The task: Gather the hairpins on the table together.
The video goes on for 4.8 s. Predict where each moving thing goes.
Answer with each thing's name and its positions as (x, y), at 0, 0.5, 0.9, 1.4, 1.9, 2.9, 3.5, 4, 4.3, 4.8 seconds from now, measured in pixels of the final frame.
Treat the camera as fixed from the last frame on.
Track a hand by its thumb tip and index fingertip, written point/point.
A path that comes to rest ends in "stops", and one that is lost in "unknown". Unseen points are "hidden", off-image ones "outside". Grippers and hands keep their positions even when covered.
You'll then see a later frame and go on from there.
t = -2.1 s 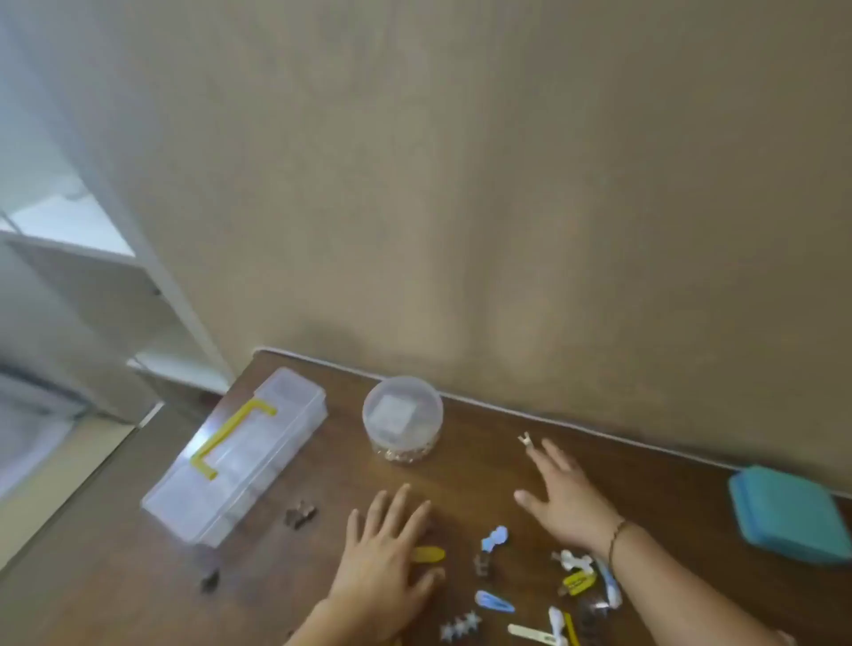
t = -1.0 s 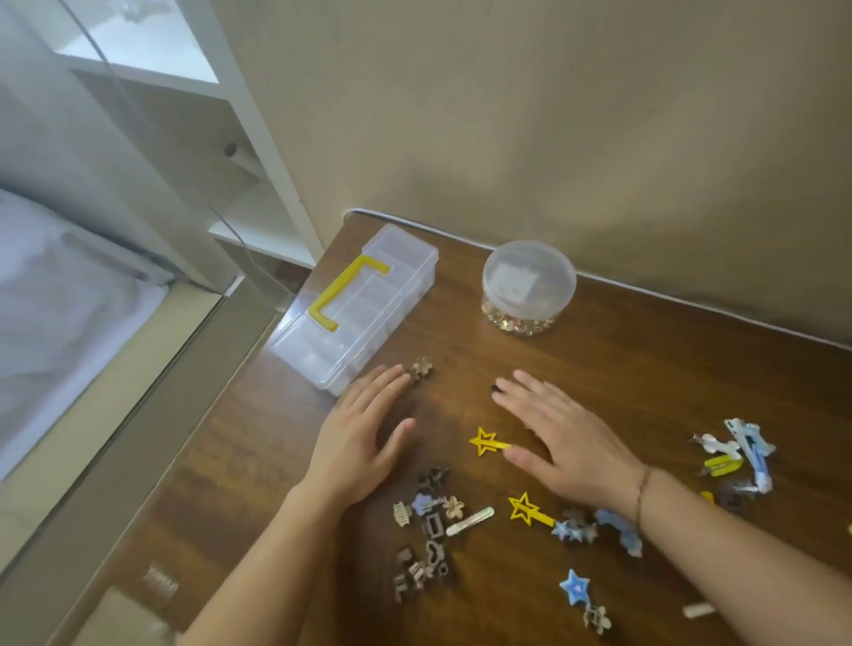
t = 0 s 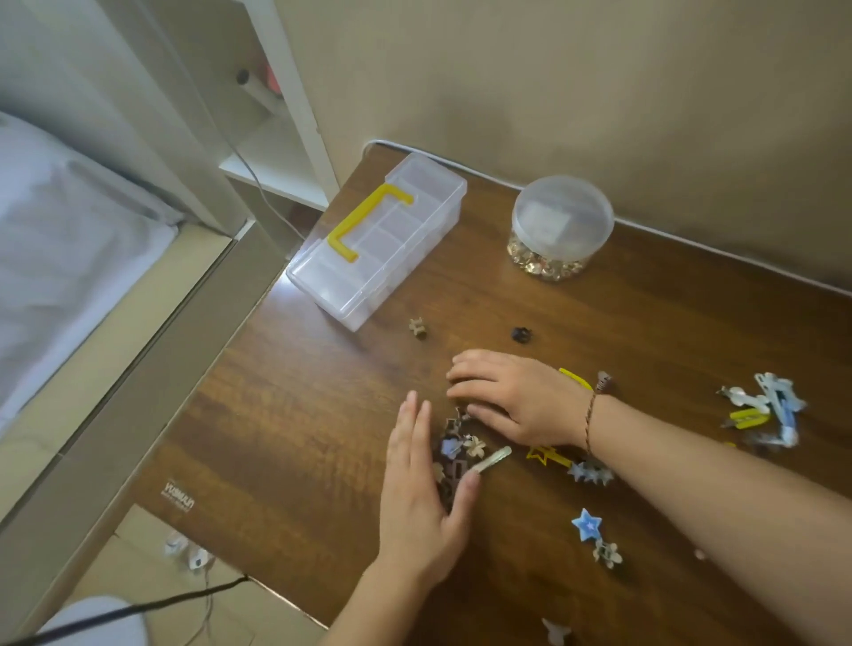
pile of assorted hairpins: (458, 459) (589, 550) (587, 571) (587, 571) (636, 584) (635, 580) (651, 612) (684, 633) (676, 626) (711, 645)
left hand: (472, 460)/(427, 399) (617, 565)/(570, 471) (491, 364)/(455, 315) (596, 418)/(570, 358) (673, 604)/(645, 505) (779, 457)/(758, 418) (715, 591)/(704, 523) outside/(828, 570) (849, 638)/(804, 573) outside
right hand: (468, 405)/(453, 393) (601, 537)/(569, 503) (595, 454)/(579, 406) (594, 467)/(587, 400) (642, 618)/(624, 532) (726, 508)/(736, 435) (671, 622)/(669, 530) outside outside/(774, 611) outside

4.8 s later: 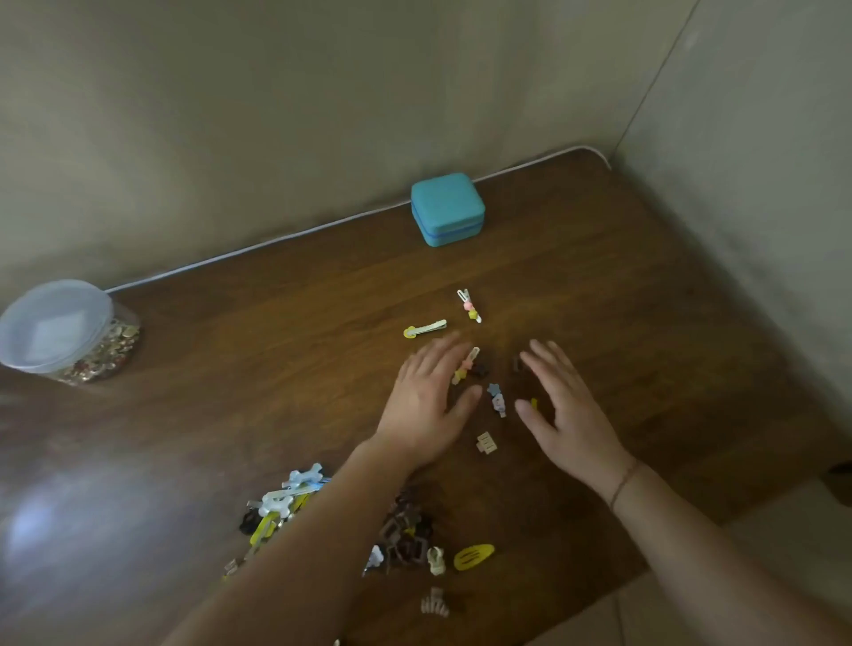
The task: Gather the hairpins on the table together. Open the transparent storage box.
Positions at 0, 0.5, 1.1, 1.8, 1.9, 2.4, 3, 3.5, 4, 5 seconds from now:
pile of assorted hairpins: (359, 533) (359, 533) (359, 533) (357, 541) (353, 544) (344, 533) (342, 556) (351, 559) (358, 548) (370, 542)
left hand: (478, 386)/(471, 340) (452, 424)/(462, 398) (445, 324)/(434, 299) (376, 503)/(383, 451) (344, 503)/(356, 448) (291, 568)/(278, 488) (274, 526)/(267, 461) (217, 597)/(223, 519) (275, 623)/(258, 546) outside
right hand: (514, 397)/(520, 351) (455, 491)/(461, 424) (448, 327)/(455, 278) (387, 542)/(371, 465) (385, 537)/(372, 462) (355, 556)/(356, 477) (280, 539)/(276, 459) (365, 523)/(369, 446) (334, 590)/(347, 507) (68, 549)/(87, 487)

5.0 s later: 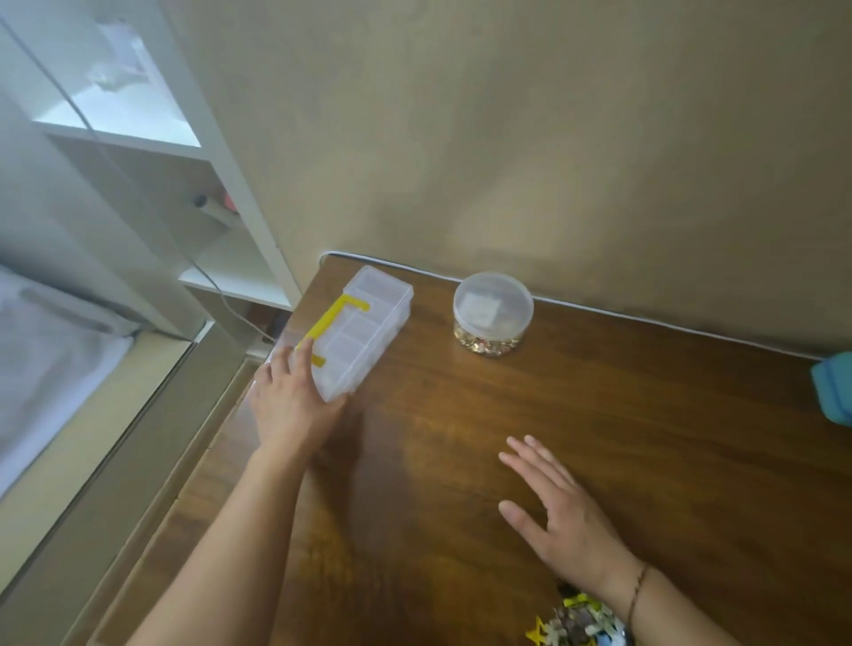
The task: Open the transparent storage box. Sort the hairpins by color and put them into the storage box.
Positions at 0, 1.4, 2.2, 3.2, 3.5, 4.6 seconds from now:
transparent storage box with yellow handle: (343, 336) (623, 484) (650, 500) (647, 500) (626, 498) (654, 559)
left hand: (349, 391)/(306, 338) (579, 539)/(531, 420) (598, 545)/(568, 453) (584, 557)/(565, 462) (580, 553)/(553, 439) (585, 611)/(555, 485)
right hand: (500, 501)/(494, 450) (739, 539)/(727, 543) (737, 547)/(723, 553) (669, 438)/(669, 435) (669, 470)/(665, 445) (628, 610)/(632, 607)

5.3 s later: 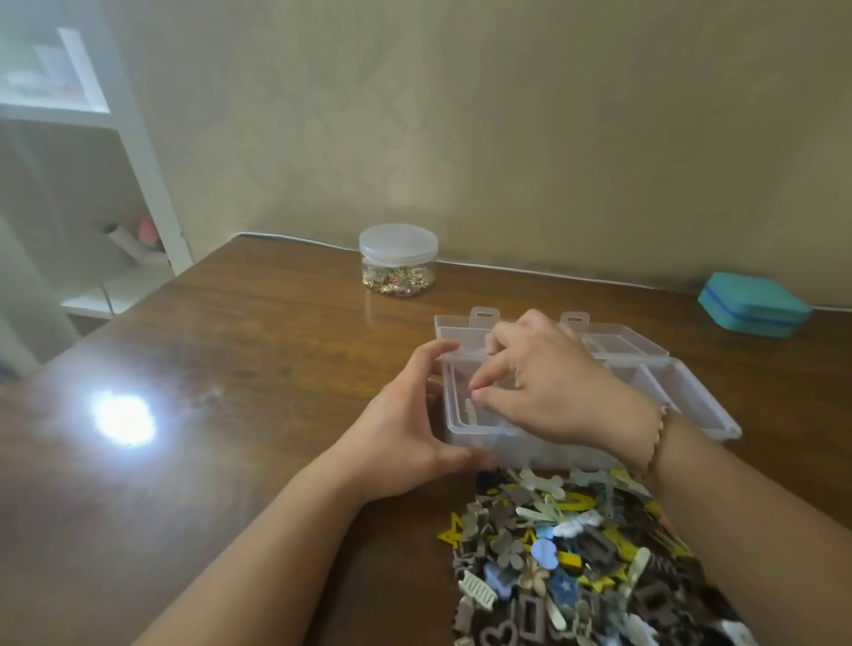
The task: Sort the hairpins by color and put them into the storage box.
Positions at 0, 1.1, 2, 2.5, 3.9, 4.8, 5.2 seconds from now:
white hair clip: (541, 484) (553, 511) (463, 415) (463, 415) hidden hidden hidden
light blue star hair clip: hidden hidden (586, 480) (588, 481) (480, 425) stops
yellow oval hair clip: hidden (516, 499) (516, 499) (516, 499) (514, 498) (488, 396) (467, 421)
left hand: (496, 465)/(462, 341) (457, 410)/(474, 353) (449, 388)/(477, 354) (426, 349)/(441, 330) (445, 354)/(455, 340) (452, 352)/(459, 339) (445, 355)/(456, 341)
right hand: (459, 380)/(455, 393) (542, 492)/(526, 466) (572, 432)/(570, 434) (607, 463)/(561, 443) (500, 485)/(494, 465) (494, 395)/(493, 393) (533, 468)/(523, 460)

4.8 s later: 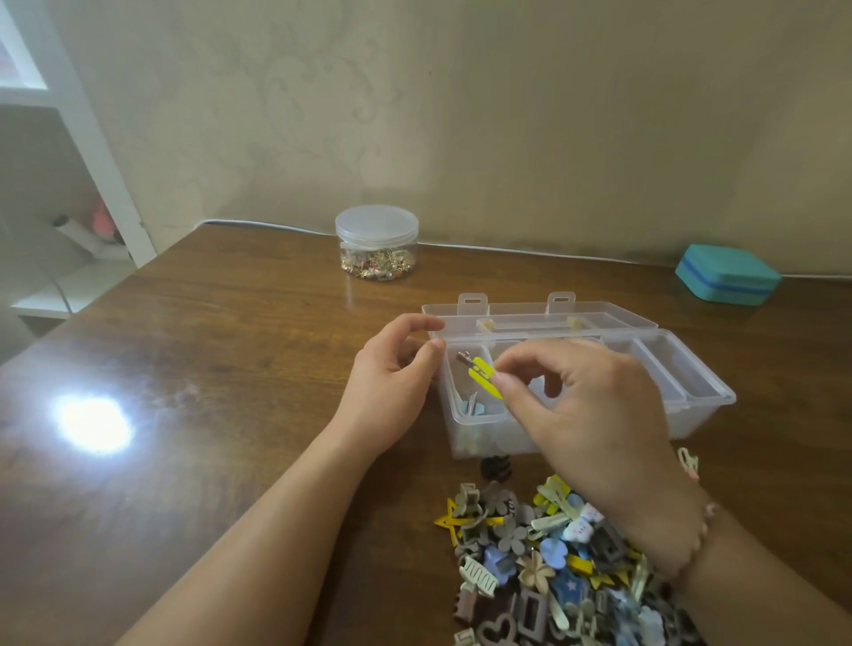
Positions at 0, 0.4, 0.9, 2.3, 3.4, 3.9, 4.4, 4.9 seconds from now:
yellow oval hair clip: (485, 377) (464, 404) (464, 404) (464, 404) hidden hidden hidden hidden
long cream hair clip: (559, 498) (559, 498) (545, 467) hidden hidden hidden hidden hidden
yellow-green oval hair clip: (554, 490) (554, 490) (554, 490) (548, 476) (463, 401) stops
pale green hair clip: (549, 522) (549, 522) (549, 522) (549, 522) (538, 520) (505, 368) (458, 397) (458, 397)
right hand: (490, 375)/(488, 373) (534, 446)/(522, 439) (542, 437)/(546, 447) (536, 476)/(549, 470) (518, 515)/(511, 486) (507, 369)/(513, 344) (490, 507)/(471, 496) (496, 496)/(474, 474)

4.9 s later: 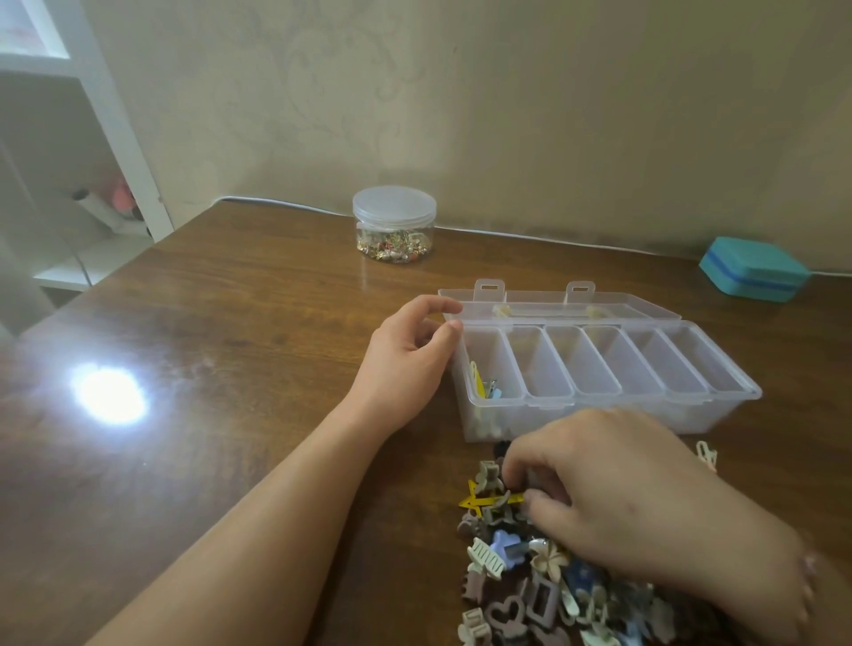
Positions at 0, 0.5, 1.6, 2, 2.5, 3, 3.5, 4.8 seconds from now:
yellow star hair clip: (477, 501) (487, 471) (477, 374) stops
yellow star hair clip: (591, 552) (591, 552) (591, 552) (581, 560) (575, 491) (523, 389) (523, 389) hidden
blue round-top hair clip: (562, 525) (562, 525) (562, 525) (562, 525) (562, 525) (562, 525) (556, 514) (527, 398)
left hand: (454, 317)/(464, 304) (455, 319)/(465, 307) (470, 329)/(468, 307) (462, 330)/(464, 302) stops
right hand: (510, 478)/(487, 457) (500, 467)/(497, 451) (506, 410)/(482, 385) (570, 576)/(557, 527) (595, 492)/(582, 471) (551, 377)/(558, 383) (517, 518)/(515, 479) (502, 567)/(494, 531)

